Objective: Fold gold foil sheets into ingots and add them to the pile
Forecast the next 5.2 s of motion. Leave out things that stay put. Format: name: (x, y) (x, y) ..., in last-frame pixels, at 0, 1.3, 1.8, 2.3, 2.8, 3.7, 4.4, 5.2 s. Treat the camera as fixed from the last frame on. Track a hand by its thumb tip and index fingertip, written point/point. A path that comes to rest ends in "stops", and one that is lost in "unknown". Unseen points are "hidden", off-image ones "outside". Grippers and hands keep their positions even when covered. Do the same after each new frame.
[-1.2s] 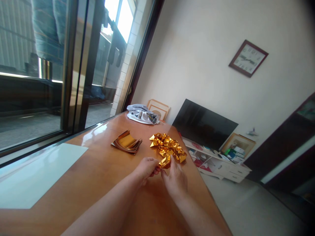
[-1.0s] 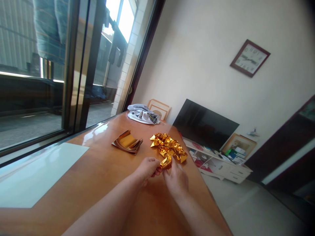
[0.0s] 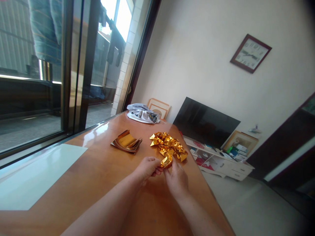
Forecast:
gold foil ingot: (166, 161) (163, 162) (164, 160) (164, 162) (175, 147) (172, 143) hidden hidden
left hand: (163, 165)/(162, 167) (156, 165)/(159, 163) (161, 162)/(161, 161) (162, 162)/(160, 162) (156, 157)/(155, 157) (143, 147)/(142, 146) (129, 144)/(127, 143) (131, 145)/(128, 144)
right hand: (166, 168)/(171, 156) (170, 169)/(170, 154) (170, 164)/(170, 154) (171, 160)/(169, 159) (179, 143)/(177, 144) (175, 141)/(173, 143) (134, 144)/(132, 146) (135, 143)/(136, 145)

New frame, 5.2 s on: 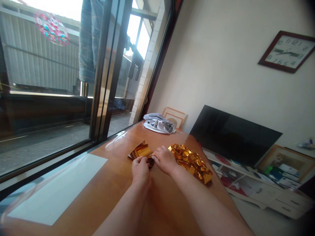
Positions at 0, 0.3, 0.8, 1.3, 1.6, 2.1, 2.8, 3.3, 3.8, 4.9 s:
gold foil sheet with white back: (148, 156) (148, 153) (163, 151) (179, 181) (185, 188) (195, 194) (195, 196) (193, 196) stops
left hand: (148, 159)/(145, 158) (148, 159)/(146, 158) (155, 159)/(153, 159) (178, 178)/(177, 181) (192, 215)/(188, 200) (185, 208)/(187, 212) (184, 211)/(184, 213) (182, 202)/(178, 206) (181, 204)/(176, 207) outside/(208, 233)
right hand: (152, 157)/(153, 158) (158, 153)/(157, 155) (172, 154)/(170, 154) (187, 183)/(188, 186) (194, 191)/(195, 197) (203, 196)/(204, 201) (202, 217)/(201, 224) (199, 214)/(202, 220) (198, 214)/(201, 218) (197, 213)/(200, 218)

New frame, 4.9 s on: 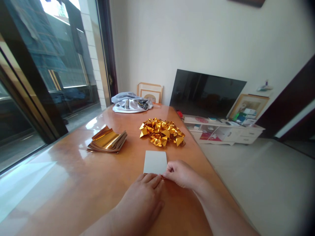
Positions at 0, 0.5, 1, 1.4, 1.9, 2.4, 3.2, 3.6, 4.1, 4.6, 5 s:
left hand: (164, 202)/(169, 190) (171, 216)/(165, 183) (173, 213)/(164, 181) (173, 213)/(165, 181) (173, 214)/(165, 181) (141, 170)/(145, 164) (144, 172)/(146, 172) (145, 173)/(146, 174) (145, 175)/(148, 176) (154, 178)/(161, 178) (155, 180)/(161, 179)
right hand: (165, 176)/(169, 178) (164, 175)/(169, 177) (164, 172)/(170, 177) (163, 171)/(170, 176) (163, 171)/(169, 176) (163, 172)/(169, 176) (163, 171)/(170, 176) (163, 169)/(170, 176) (163, 169)/(169, 173) (163, 169)/(170, 170) (167, 166)/(174, 170)

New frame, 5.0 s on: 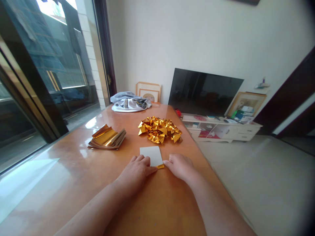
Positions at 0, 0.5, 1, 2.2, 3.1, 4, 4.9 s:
left hand: (152, 173)/(158, 173) (152, 173)/(159, 172) (149, 172)/(157, 171) (138, 172)/(148, 171) (138, 171)/(146, 169) (138, 170)/(144, 169) (137, 167)/(144, 166)
right hand: (164, 160)/(171, 165) (164, 164)/(173, 168) (162, 169)/(159, 173) (144, 189)/(149, 176) (139, 196)/(143, 178) (154, 184)/(157, 175) (163, 167)/(163, 168)

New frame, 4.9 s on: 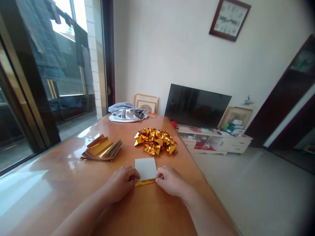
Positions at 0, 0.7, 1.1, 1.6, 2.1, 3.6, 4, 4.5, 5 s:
gold foil sheet with white back: (146, 171) (142, 165) (141, 161) (142, 168) (146, 171) stops
left hand: (132, 181)/(139, 179) (143, 169)/(144, 168) (137, 173)/(138, 175) (141, 182)/(143, 185) (140, 184)/(143, 186) (133, 182)/(136, 182) (136, 180)/(141, 179) (146, 192)/(151, 193) (147, 194)/(151, 193)
right hand: (159, 181)/(159, 181) (148, 180)/(150, 179) (159, 167)/(159, 169) (152, 182)/(151, 184) (155, 181)/(157, 186) (156, 182)/(158, 184) (156, 181)/(158, 183) (156, 181)/(158, 182) (157, 188)/(155, 183)

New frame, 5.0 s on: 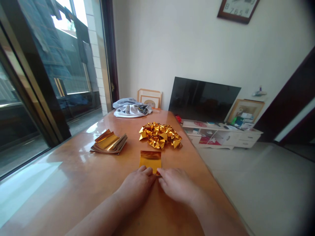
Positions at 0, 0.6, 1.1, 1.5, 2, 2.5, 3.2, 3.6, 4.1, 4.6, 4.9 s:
gold foil sheet with white back: (151, 162) (151, 163) (150, 164) (150, 165) (150, 164) (151, 163) (151, 163) (153, 164) (155, 159) (149, 157) (146, 157)
left hand: (152, 184)/(156, 183) (159, 185)/(160, 177) (145, 186)/(149, 180) (134, 179)/(141, 179) (140, 169)/(147, 167) (146, 176)/(149, 179) (146, 170)/(148, 171) (152, 172)/(151, 175) (139, 163)/(139, 166) (148, 162)/(147, 164) (141, 164)/(142, 163)
right hand: (162, 178)/(160, 174) (166, 191)/(160, 176) (165, 190)/(160, 174) (169, 191)/(160, 174) (168, 189)/(159, 176) (161, 180)/(163, 180) (159, 171)/(161, 174) (157, 171)/(158, 174) (164, 161)/(165, 166) (149, 173)/(151, 173) (153, 164)/(151, 162)

